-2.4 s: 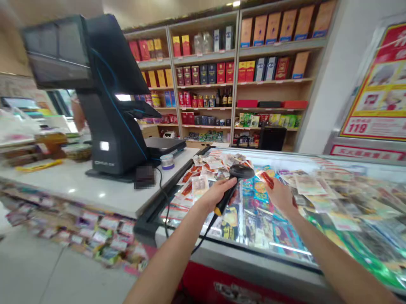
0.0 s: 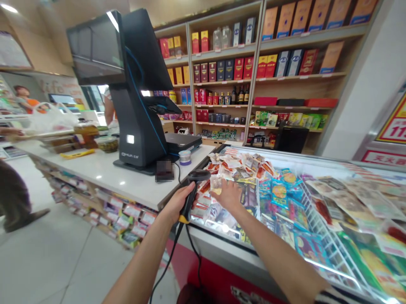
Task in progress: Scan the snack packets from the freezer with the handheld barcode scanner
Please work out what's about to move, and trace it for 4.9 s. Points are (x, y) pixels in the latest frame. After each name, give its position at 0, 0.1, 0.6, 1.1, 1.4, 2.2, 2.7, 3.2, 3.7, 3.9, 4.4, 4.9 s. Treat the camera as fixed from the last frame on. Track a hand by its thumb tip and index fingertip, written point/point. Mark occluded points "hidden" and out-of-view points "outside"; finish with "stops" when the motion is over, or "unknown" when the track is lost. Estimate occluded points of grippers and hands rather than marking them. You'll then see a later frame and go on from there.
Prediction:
black handheld barcode scanner: (193, 187) (196, 187) (225, 186) (255, 188) (254, 184) (271, 184) (276, 185) (260, 178) (243, 177) (243, 175) (257, 178) (267, 175)
large pale snack packet: (217, 186) (218, 186) (259, 186) (281, 193) (289, 191) (307, 193) (318, 191) (378, 188) hidden hidden hidden hidden
red sausage snack packet: hidden hidden hidden hidden hidden hidden hidden hidden (267, 166) (266, 167) (283, 175) (294, 178)
left hand: (195, 184)/(198, 194) (198, 184)/(201, 195) (227, 182)/(229, 191) (258, 187)/(259, 196) (257, 183)/(259, 193) (272, 184)/(273, 194) (277, 184)/(279, 192) (262, 175)/(264, 185) (244, 174)/(247, 184) (245, 174)/(248, 182) (260, 175)/(259, 185) (272, 173)/(270, 184)
right hand: (212, 192)/(223, 180) (214, 193)/(224, 180) (265, 191)/(264, 179) (282, 194)/(280, 183) (293, 194)/(291, 182) (317, 197)/(308, 186) (331, 194)/(319, 182) (379, 187)/(381, 178) (268, 168)/(268, 166) (267, 173)/(266, 165) (285, 184)/(285, 170) (294, 186)/(296, 173)

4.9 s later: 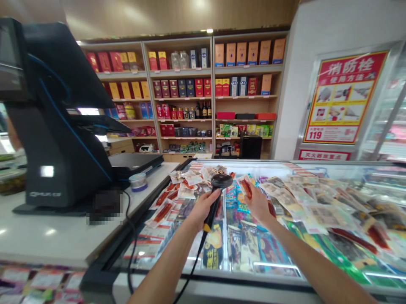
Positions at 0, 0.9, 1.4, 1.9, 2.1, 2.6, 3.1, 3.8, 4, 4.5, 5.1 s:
black handheld barcode scanner: (217, 193) (221, 193) (198, 195) (196, 199) (206, 199) (220, 199) (220, 196) (219, 198) (225, 201) stops
red sausage snack packet: (246, 187) (254, 185) (307, 200) stops
red sausage snack packet: hidden hidden hidden (226, 187) (240, 191) (250, 197) (239, 197) (256, 190) stops
left hand: (220, 190)/(221, 200) (223, 190)/(225, 200) (199, 191)/(202, 203) (198, 196)/(200, 206) (208, 195)/(210, 205) (222, 195)/(224, 205) (221, 190)/(228, 195) (223, 195)/(226, 199) (229, 199)/(231, 205) (232, 199)/(234, 207) (228, 198)/(230, 207)
right hand: (247, 195)/(248, 182) (256, 191)/(258, 178) (256, 179)/(258, 176) (228, 191)/(228, 186) (241, 195)/(240, 186) (250, 197)/(253, 197) (239, 204)/(237, 193) (255, 195)/(255, 190) (256, 195)/(256, 189) (257, 194)/(257, 189) (259, 191)/(261, 186)

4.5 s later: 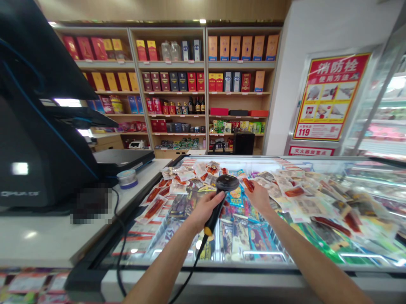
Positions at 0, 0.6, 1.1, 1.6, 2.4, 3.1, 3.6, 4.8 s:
black handheld barcode scanner: (221, 196) (219, 196) (188, 190) (186, 195) (210, 192) (188, 190) (177, 192) (202, 195)
red sausage snack packet: (248, 184) (249, 183) (298, 182) stops
small grey snack packet: hidden hidden hidden (218, 177) (239, 182) (278, 170) hidden hidden
small grey snack packet: hidden hidden hidden hidden hidden hidden (207, 184) (243, 175)
left hand: (223, 193)/(225, 200) (219, 192)/(221, 201) (189, 186)/(192, 196) (187, 192)/(190, 203) (210, 190)/(214, 200) (188, 187)/(193, 195) (178, 189)/(184, 195) (203, 192)/(205, 203)
right hand: (248, 188)/(248, 184) (250, 185)/(251, 180) (241, 173)/(245, 170) (217, 184)/(221, 173) (241, 189)/(239, 174) (276, 175)/(282, 165) (205, 183)/(211, 183) (249, 184)/(253, 173)

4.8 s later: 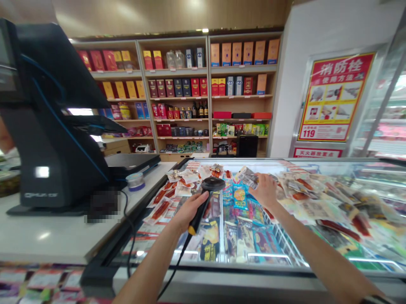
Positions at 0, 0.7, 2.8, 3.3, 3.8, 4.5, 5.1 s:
black handheld barcode scanner: (206, 196) (198, 192) (194, 196) (182, 192) (180, 189) (186, 195) (203, 196)
small red snack packet: (228, 175) (227, 173) hidden hidden hidden (297, 183) (297, 183)
small grey snack packet: hidden hidden hidden hidden hidden (217, 186) (237, 181)
left hand: (207, 193)/(210, 204) (200, 189)/(202, 200) (194, 192)/(198, 202) (182, 189)/(187, 198) (181, 187)/(185, 194) (186, 194)/(190, 204) (205, 194)/(208, 205)
right hand: (253, 186)/(257, 175) (231, 172)/(234, 171) unknown

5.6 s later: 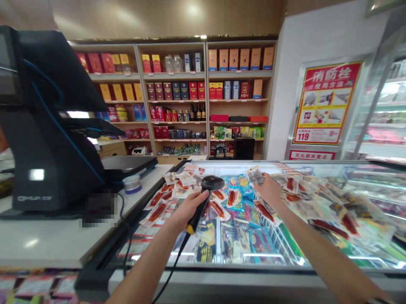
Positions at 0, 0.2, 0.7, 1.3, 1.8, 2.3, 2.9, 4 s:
black handheld barcode scanner: (206, 194) (199, 196) (199, 199) (210, 197) (213, 195) (215, 195) (189, 199) (210, 195)
small grey snack packet: (256, 177) (277, 180) hidden hidden hidden hidden hidden hidden
red sausage snack packet: (232, 198) (232, 198) (230, 198) (239, 186) (240, 186) (241, 185) (271, 183) (269, 187)
red sausage snack packet: (218, 194) (218, 194) (218, 194) (218, 194) (218, 194) (218, 194) (218, 194) (242, 186)
left hand: (208, 192)/(209, 201) (202, 193)/(203, 203) (202, 195)/(203, 205) (212, 194)/(213, 205) (215, 192)/(216, 202) (216, 192)/(218, 202) (190, 195)/(193, 204) (212, 192)/(214, 202)
right hand: (256, 184)/(262, 177) (270, 182)/(276, 175) (228, 201)/(231, 195) (238, 192)/(240, 180) (240, 191)/(241, 181) (242, 189)/(243, 181) (271, 183)/(273, 180) (239, 191)/(243, 178)

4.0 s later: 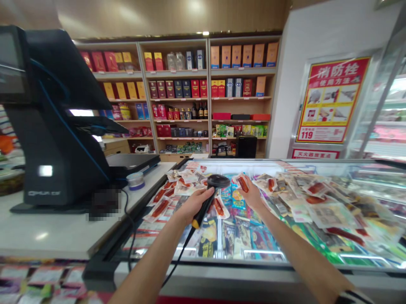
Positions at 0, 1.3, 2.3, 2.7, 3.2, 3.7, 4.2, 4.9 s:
black handheld barcode scanner: (211, 192) (200, 195) (211, 191) (209, 192) (207, 191) (211, 193) (180, 194) (190, 198)
red sausage snack packet: (243, 183) (261, 192) (261, 192) (261, 192) (261, 192) (261, 192) hidden hidden
red sausage snack packet: (219, 207) (232, 193) (242, 187) (238, 189) (236, 189) (239, 189) (266, 188) (266, 188)
red sausage snack packet: hidden hidden hidden hidden hidden hidden (201, 199) (224, 191)
left hand: (213, 189)/(215, 199) (202, 193)/(204, 202) (213, 189)/(216, 198) (211, 188)/(214, 198) (210, 188)/(212, 198) (214, 191)/(215, 201) (182, 192)/(184, 200) (192, 196)/(195, 206)
right hand: (240, 189)/(244, 176) (231, 197)/(232, 187) (241, 191)/(242, 181) (239, 192)/(241, 182) (237, 192)/(238, 183) (239, 194)/(241, 182) (238, 188)/(240, 184) (229, 194)/(230, 190)

